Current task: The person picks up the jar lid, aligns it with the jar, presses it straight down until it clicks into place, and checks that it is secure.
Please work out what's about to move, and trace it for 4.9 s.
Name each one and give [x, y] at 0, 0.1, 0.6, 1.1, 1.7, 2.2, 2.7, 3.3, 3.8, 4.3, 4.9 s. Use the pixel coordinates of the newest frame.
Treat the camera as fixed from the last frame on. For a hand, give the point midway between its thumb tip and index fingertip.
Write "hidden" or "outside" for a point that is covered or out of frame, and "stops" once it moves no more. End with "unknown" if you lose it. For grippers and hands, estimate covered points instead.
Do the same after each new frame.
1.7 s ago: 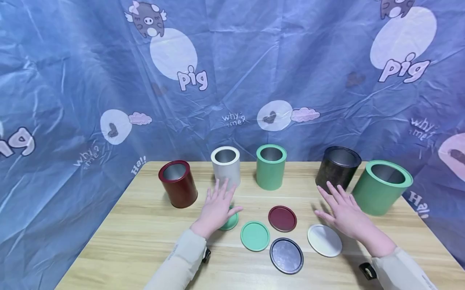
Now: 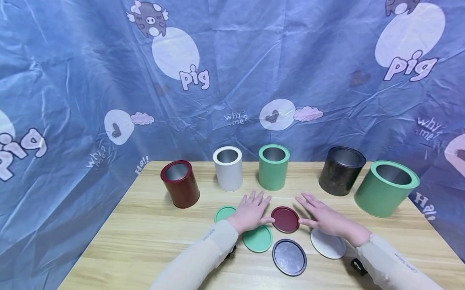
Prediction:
right hand: [303, 211] [303, 212] [300, 217] [298, 219] [299, 222] [298, 223] [298, 222] [297, 222] [298, 219] [295, 217] [293, 214]

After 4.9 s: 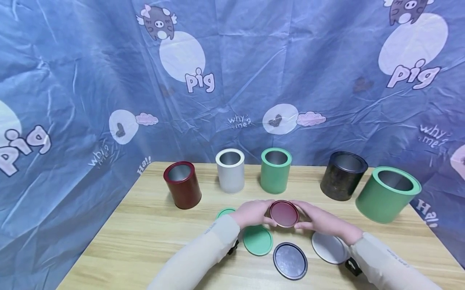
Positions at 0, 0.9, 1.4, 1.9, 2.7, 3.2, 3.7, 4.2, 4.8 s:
dark red lid: [284, 213] [264, 201] [248, 196] [231, 185] [209, 174] [195, 170] [187, 170] [179, 170] [178, 169]
left hand: [283, 217] [262, 204] [246, 199] [227, 189] [204, 178] [191, 175] [182, 174] [174, 173] [173, 172]
right hand: [295, 217] [277, 203] [261, 196] [246, 185] [220, 174] [207, 169] [199, 169] [189, 168] [188, 167]

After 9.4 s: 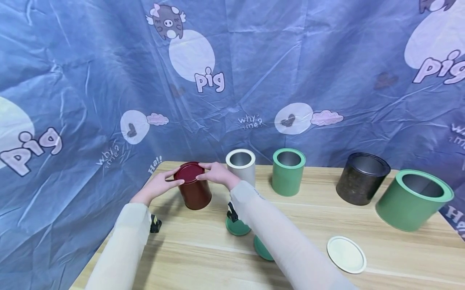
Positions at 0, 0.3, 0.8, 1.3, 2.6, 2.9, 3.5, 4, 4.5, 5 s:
right hand: [200, 171] [199, 171] [200, 171] [201, 170] [216, 175] [230, 179] [270, 187] [306, 204] [339, 226] [355, 244]

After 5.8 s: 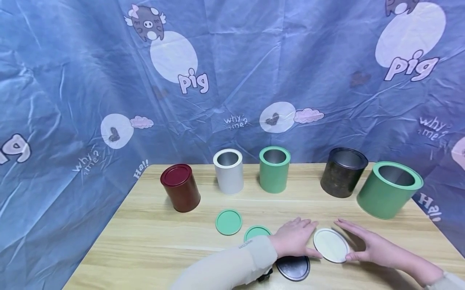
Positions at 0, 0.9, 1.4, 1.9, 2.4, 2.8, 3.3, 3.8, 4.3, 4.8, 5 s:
white lid: [331, 245] [331, 245] [331, 245] [332, 247] [332, 248] [333, 249] [333, 247] [332, 242] [330, 234] [321, 225] [317, 221]
left hand: [328, 242] [329, 248] [328, 249] [328, 249] [327, 250] [327, 249] [328, 247] [326, 246] [326, 234] [318, 223] [313, 219]
right hand: [347, 244] [348, 251] [346, 252] [346, 251] [345, 251] [345, 251] [346, 247] [346, 244] [344, 236] [337, 226] [333, 221]

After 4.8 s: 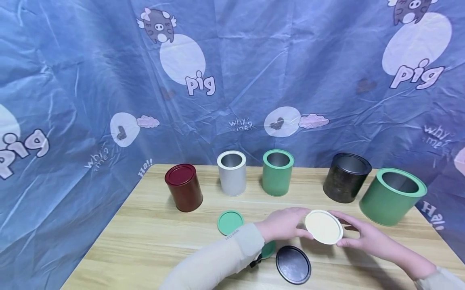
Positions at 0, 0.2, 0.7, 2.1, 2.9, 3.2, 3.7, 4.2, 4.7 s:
white lid: [324, 226] [320, 222] [305, 212] [257, 172] [238, 160] [235, 157] [231, 153] stops
left hand: [320, 227] [316, 223] [300, 212] [253, 175] [235, 162] [232, 158] stops
right hand: [339, 230] [335, 225] [319, 214] [271, 172] [251, 159] [248, 155] [243, 152] stops

